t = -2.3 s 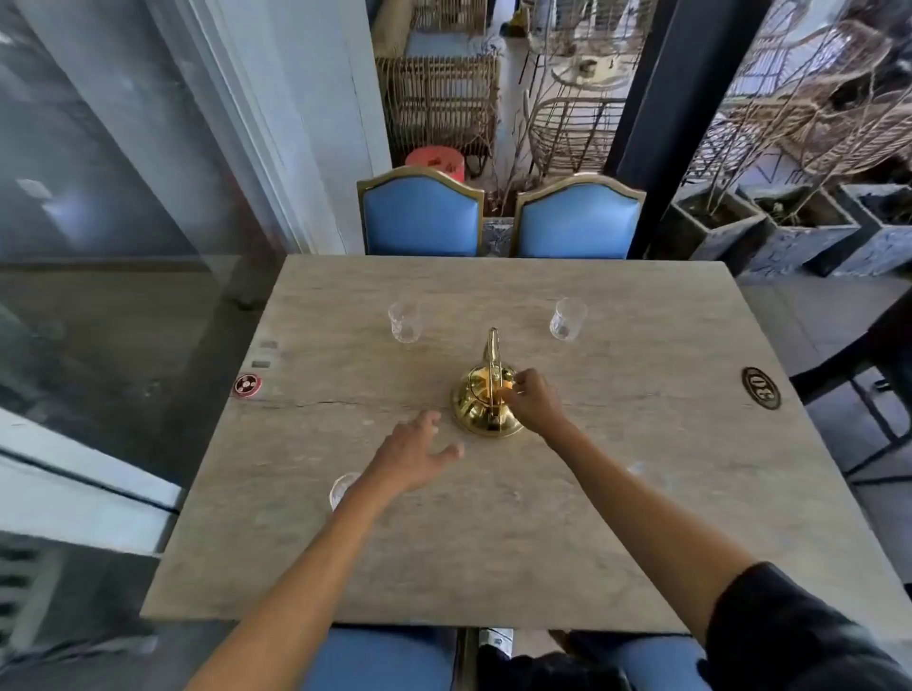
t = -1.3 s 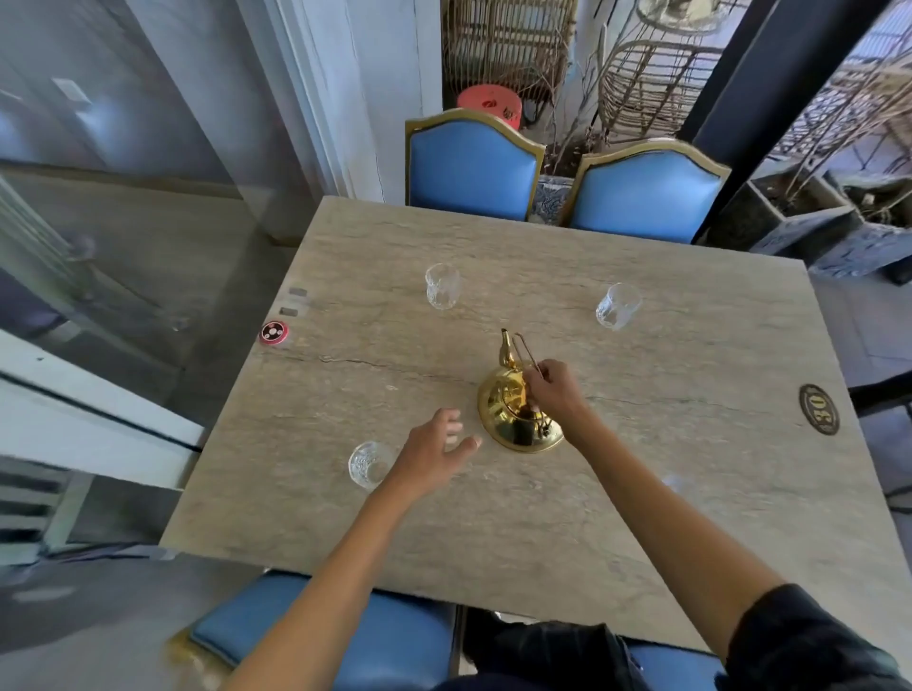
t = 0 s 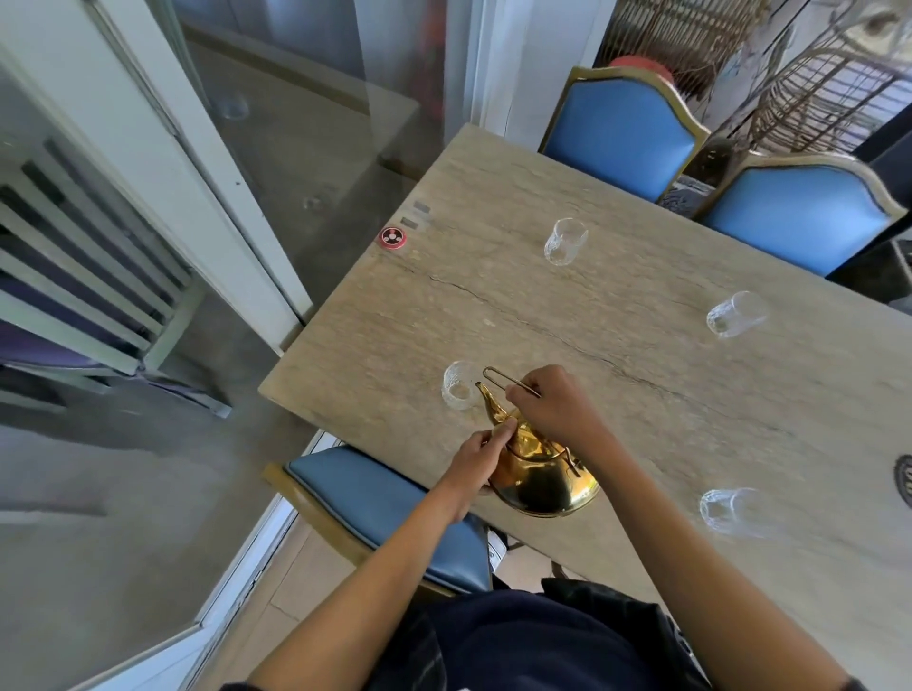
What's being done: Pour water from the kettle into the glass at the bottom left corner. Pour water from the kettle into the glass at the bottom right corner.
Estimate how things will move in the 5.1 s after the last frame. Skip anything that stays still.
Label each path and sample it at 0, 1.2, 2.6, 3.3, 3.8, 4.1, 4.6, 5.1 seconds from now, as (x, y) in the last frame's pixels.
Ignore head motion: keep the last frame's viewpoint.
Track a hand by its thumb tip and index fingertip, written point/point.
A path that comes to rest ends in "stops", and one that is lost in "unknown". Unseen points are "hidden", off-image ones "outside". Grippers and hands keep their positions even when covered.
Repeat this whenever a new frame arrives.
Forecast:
golden kettle: (540, 467) (539, 475) (539, 476) (534, 477) (532, 486) (579, 525) (688, 598) (755, 624)
left hand: (510, 419)/(507, 437) (511, 424)/(515, 447) (510, 426)/(516, 449) (508, 428)/(509, 448) (532, 445)/(511, 435) (586, 477)/(559, 452) (712, 545)/(669, 521) (787, 564)/(726, 563)
right hand: (511, 389)/(527, 413) (506, 392)/(521, 414) (506, 393)/(523, 417) (506, 398)/(519, 422) (540, 419)/(539, 444) (613, 468)/(598, 489) (767, 559)/(741, 558) (830, 572)/(805, 571)

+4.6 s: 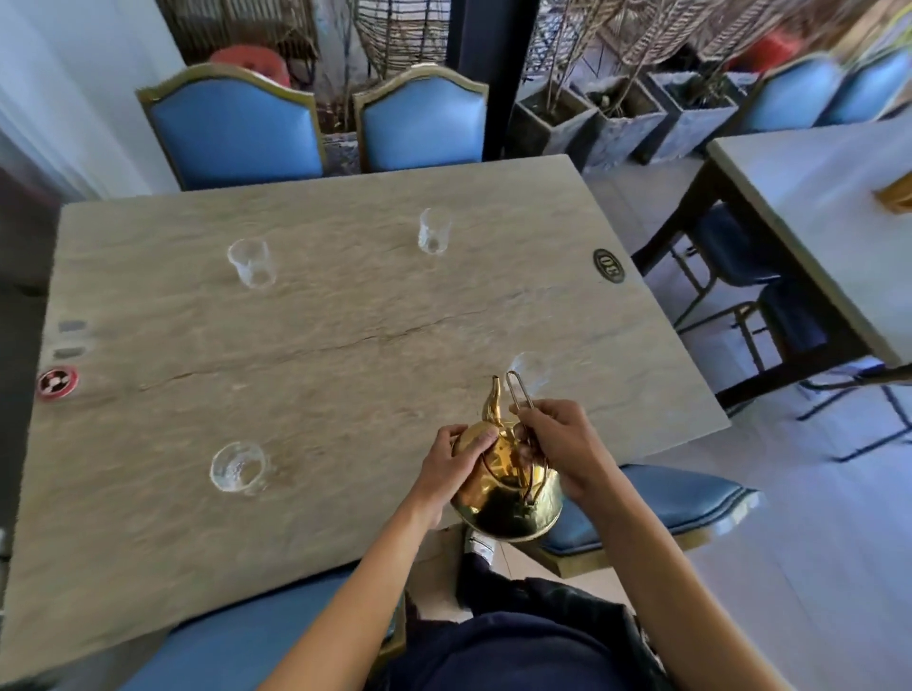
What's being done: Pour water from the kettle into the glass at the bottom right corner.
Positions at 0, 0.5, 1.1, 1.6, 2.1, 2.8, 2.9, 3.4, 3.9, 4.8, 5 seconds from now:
golden kettle: (507, 484) (559, 457) (562, 456) (562, 460) (558, 459) (560, 456) (560, 456) (559, 455) (560, 457) (531, 438) (510, 409)
left hand: (499, 431)/(475, 432) (550, 399)/(532, 424) (545, 400)/(538, 438) (544, 403)/(533, 444) (543, 402)/(530, 445) (543, 399)/(535, 445) (543, 399)/(533, 446) (542, 401)/(536, 446) (544, 401)/(536, 442) (510, 398)/(482, 408) (502, 366)/(463, 377)
right hand: (521, 417)/(512, 428) (568, 385)/(556, 397) (565, 377)/(557, 392) (565, 378)/(556, 390) (562, 376)/(554, 388) (564, 374)/(557, 387) (564, 375)/(556, 387) (563, 374)/(554, 387) (564, 375)/(556, 388) (539, 379)/(532, 395) (525, 349)/(519, 369)

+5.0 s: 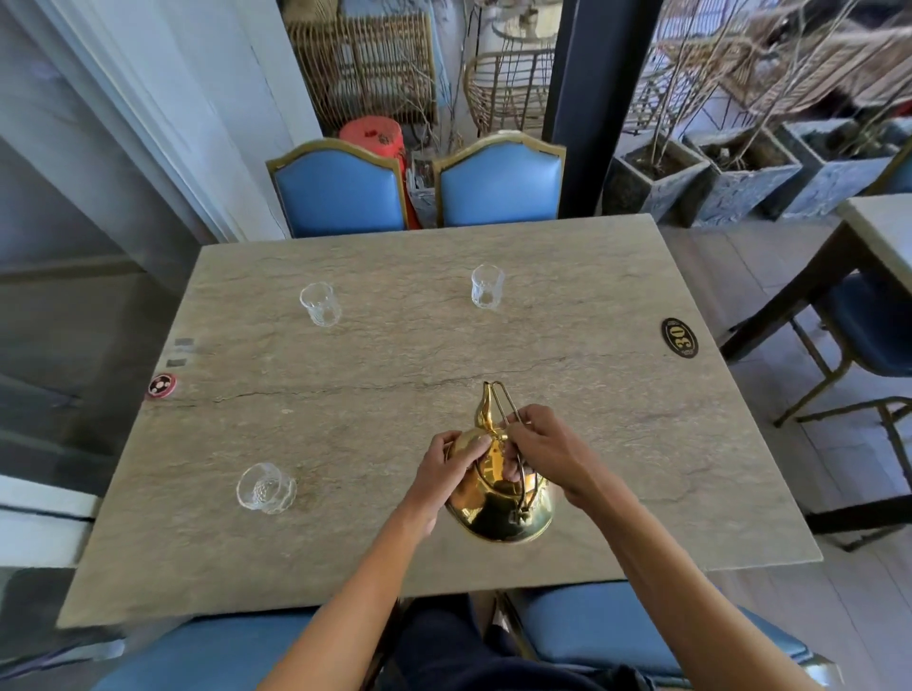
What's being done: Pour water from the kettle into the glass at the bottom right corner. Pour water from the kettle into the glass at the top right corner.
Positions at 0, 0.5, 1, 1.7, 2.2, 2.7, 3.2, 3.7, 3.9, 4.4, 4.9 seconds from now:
golden kettle: (499, 487) (482, 372) (488, 331) (507, 316) (511, 317) stops
left hand: (497, 439)/(471, 440) (476, 337)/(465, 344) (479, 297)/(477, 325) (491, 290)/(493, 316) stops
right hand: (514, 428)/(508, 447) (492, 307)/(490, 322) (491, 269)/(488, 278) (503, 256)/(496, 257) (500, 253)/(494, 252) stops

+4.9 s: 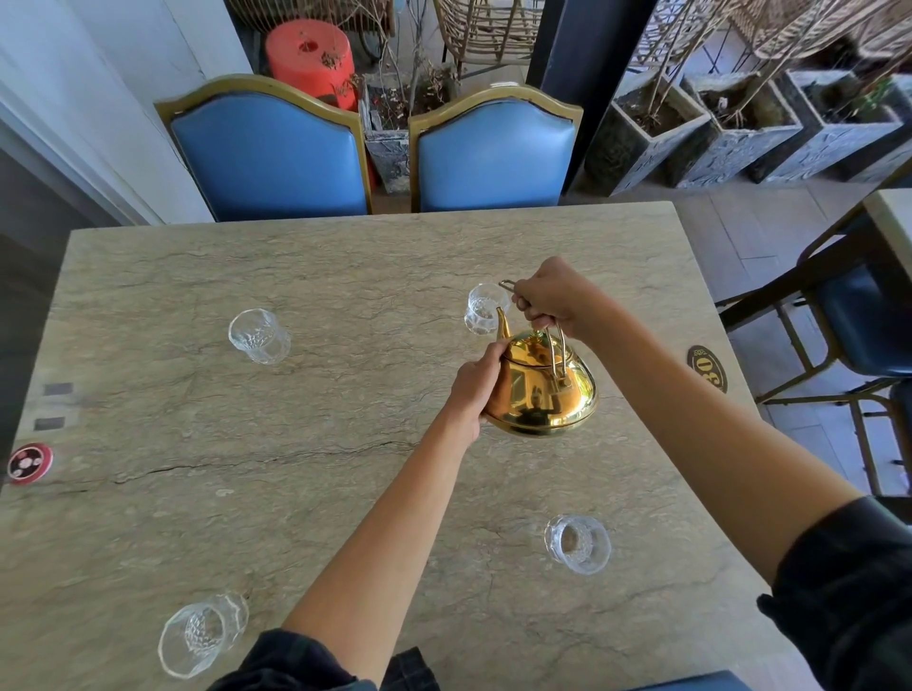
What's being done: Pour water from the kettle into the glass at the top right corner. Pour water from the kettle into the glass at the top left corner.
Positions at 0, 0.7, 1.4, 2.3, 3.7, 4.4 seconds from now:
golden kettle: (539, 382) (487, 394) (333, 419) (307, 397) (311, 391) (309, 388)
left hand: (505, 342)/(514, 373) (460, 347)/(453, 361) (292, 384)/(316, 387) (265, 367)/(306, 382) stops
right hand: (520, 294)/(515, 296) (473, 334)/(473, 355) (260, 349)/(280, 366) (220, 324)/(240, 326) (218, 325)/(229, 325) (211, 321)/(221, 312)

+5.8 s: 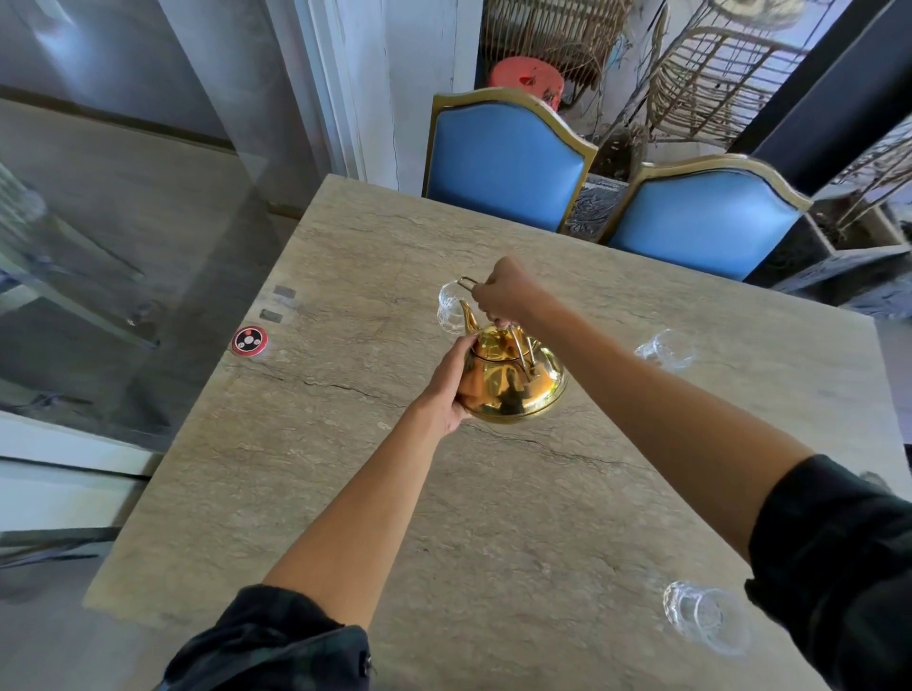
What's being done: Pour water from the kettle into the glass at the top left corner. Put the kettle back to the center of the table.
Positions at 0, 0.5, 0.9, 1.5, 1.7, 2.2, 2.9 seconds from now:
golden kettle: (510, 373) (506, 393) (513, 467) (532, 535) (541, 527) (540, 484) (537, 468)
left hand: (482, 333)/(496, 353) (488, 343)/(486, 360) (496, 418)/(485, 417) (524, 488)/(492, 505) (535, 484)/(500, 495) (529, 443)/(504, 460) (525, 427)/(499, 445)
right hand: (479, 292)/(485, 303) (505, 311)/(500, 340) (524, 389)/(511, 424) (563, 488)/(531, 515) (568, 491)/(539, 512) (565, 454)/(540, 471) (562, 435)/(542, 458)

